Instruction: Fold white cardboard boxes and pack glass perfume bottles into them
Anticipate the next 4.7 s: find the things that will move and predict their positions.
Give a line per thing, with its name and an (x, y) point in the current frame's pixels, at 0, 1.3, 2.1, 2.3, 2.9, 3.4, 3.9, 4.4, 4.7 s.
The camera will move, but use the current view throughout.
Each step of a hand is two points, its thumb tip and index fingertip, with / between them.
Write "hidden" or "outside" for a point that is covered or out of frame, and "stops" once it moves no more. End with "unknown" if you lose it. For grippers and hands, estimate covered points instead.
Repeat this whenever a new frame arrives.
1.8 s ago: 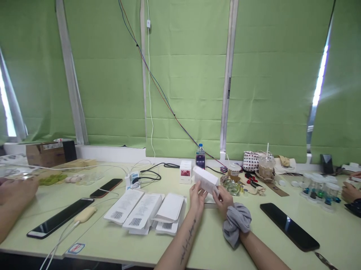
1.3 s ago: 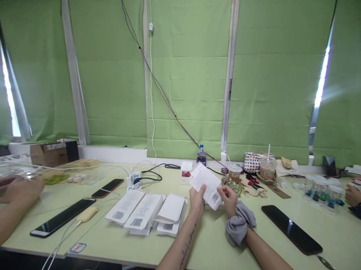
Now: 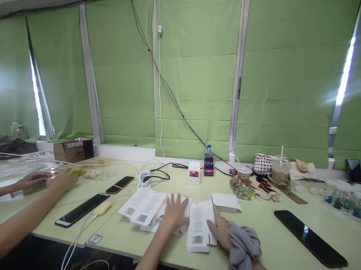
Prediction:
white cardboard insert: (226, 202) hidden (233, 203) (224, 210) (222, 199) (200, 214) stops
pale green glass perfume bottle: hidden (223, 204) (222, 200) (207, 183) (187, 188) (200, 196) (226, 200) (236, 192) (245, 198)
small clear and silver cap: hidden (230, 209) (229, 204) (204, 171) (184, 176) (207, 190) (232, 205) (258, 200) (261, 205)
left hand: (187, 220)/(187, 200) (218, 207)/(218, 192) (225, 211)/(225, 194) (210, 180)/(209, 179) (186, 183)/(186, 183) (203, 199)/(204, 192) (232, 194)/(231, 193) (235, 184)/(233, 183) (243, 190)/(240, 188)

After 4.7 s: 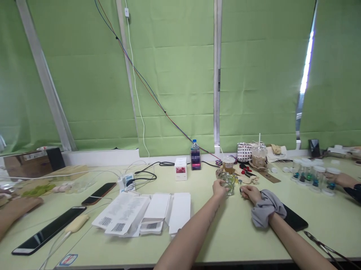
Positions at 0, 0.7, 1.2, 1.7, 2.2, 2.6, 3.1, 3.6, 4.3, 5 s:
white carton with red picture: (180, 170) (180, 170) (180, 165) (208, 185) (222, 208) (233, 206) (225, 204) (229, 208) (210, 200) (204, 184)
left hand: (227, 180)/(224, 179) (210, 173)/(204, 164) (183, 166)/(179, 166) (215, 197)/(204, 181) (233, 220)/(223, 193) (238, 224)/(231, 195) (232, 222)/(222, 196) (226, 211)/(227, 196) (212, 209)/(217, 190) (196, 170)/(208, 179)
right hand: (239, 183)/(240, 189) (241, 190)/(237, 185) (215, 187)/(208, 185) (206, 185)/(205, 182) (230, 199)/(220, 188) (234, 205)/(229, 189) (234, 201)/(231, 192) (232, 204)/(235, 212) (245, 207)/(246, 207) (211, 193)/(212, 186)

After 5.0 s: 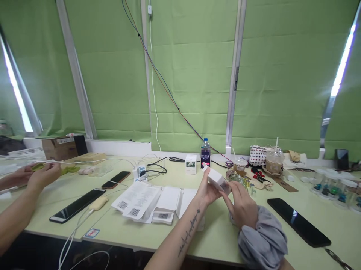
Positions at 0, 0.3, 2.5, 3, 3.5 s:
white carton with red picture: (217, 181) (211, 177) (171, 178) stops
white cardboard insert: hidden hidden (248, 214) (203, 167) (158, 178)
pink glass perfume bottle: hidden hidden (245, 219) (172, 172) (172, 180)
small gold cap: hidden hidden (256, 224) (169, 156) (177, 169)
left hand: (208, 167)/(220, 177) (205, 168)/(211, 174) (239, 234)/(246, 218) (174, 157)/(180, 163) (181, 183)/(176, 173)
right hand: (224, 191)/(224, 184) (220, 187)/(222, 183) (258, 197)/(259, 200) (216, 170)/(215, 170) unknown

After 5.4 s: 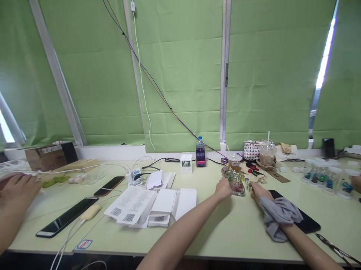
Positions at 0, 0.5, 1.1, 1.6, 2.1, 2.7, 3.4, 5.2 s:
white carton with green picture: (186, 164) (186, 164) (186, 160) (199, 179) (203, 177) (205, 173) (204, 175) (195, 167)
left hand: (234, 186)/(229, 181) (230, 184)/(227, 182) (190, 160)/(186, 159) (194, 190)/(194, 181) (204, 187)/(203, 175) (199, 184)/(201, 172) (201, 186)/(205, 169) (190, 176)/(195, 165)
right hand: (253, 193)/(247, 188) (243, 191)/(241, 185) (218, 178)/(212, 174) (206, 180)/(199, 176) (207, 171)/(204, 175) (208, 171)/(210, 167) (207, 176)/(205, 175) (184, 185)/(184, 185)

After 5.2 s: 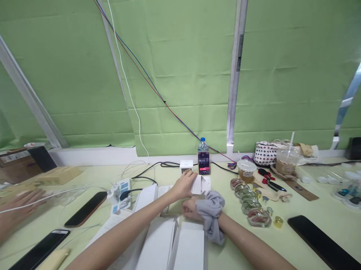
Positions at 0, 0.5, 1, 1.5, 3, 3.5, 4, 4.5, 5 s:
white carton with green picture: (199, 184) (204, 186) (206, 186) (209, 192) (205, 176) (203, 169) (205, 169) (203, 169) (200, 164)
left hand: (193, 195)/(198, 179) (199, 197)/(202, 180) (201, 197)/(203, 179) (202, 206)/(207, 185) (205, 195)/(205, 169) (198, 165)/(208, 166) (202, 169)/(209, 167) (194, 160)/(205, 160) (196, 158)/(206, 163)
right hand: (186, 211)/(185, 212) (290, 241)/(293, 248) (298, 236)/(287, 223) (272, 231)/(267, 220) (223, 228)/(225, 222) (217, 179)/(211, 181) (218, 179)/(215, 179) (214, 185)/(213, 173) (212, 185)/(205, 181)

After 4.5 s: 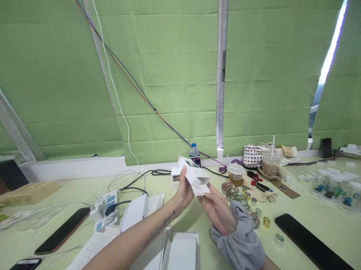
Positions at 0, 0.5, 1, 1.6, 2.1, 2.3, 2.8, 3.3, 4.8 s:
white carton with green picture: (194, 175) (192, 171) (170, 165) (174, 211) (175, 216) (173, 213) (170, 203) stops
white cardboard insert: hidden hidden (199, 186) (201, 192) (187, 202) (188, 215) (185, 214) stops
clear glass perfume bottle: (213, 235) (213, 235) (213, 235) (213, 235) (213, 235) (213, 235) (218, 235) (259, 241) hidden
white carton with yellow-brown picture: (176, 176) (176, 176) (176, 176) (176, 176) (176, 176) (176, 176) (176, 176) (176, 176) (224, 230)
left hand: (185, 167)/(196, 166) (187, 165)/(197, 169) (171, 160)/(172, 163) (181, 200)/(181, 198) (179, 192)/(181, 184) (193, 213)/(193, 197) (186, 222)/(189, 201) (188, 196)/(184, 194) (231, 242)/(226, 226)
right hand: (205, 192)/(203, 180) (202, 191)/(196, 188) (209, 189)/(212, 188) (208, 188)/(212, 188) (193, 206)/(195, 209) (199, 206)/(204, 217) (223, 240)/(219, 227) (271, 229)/(256, 231) (224, 212)/(223, 211)

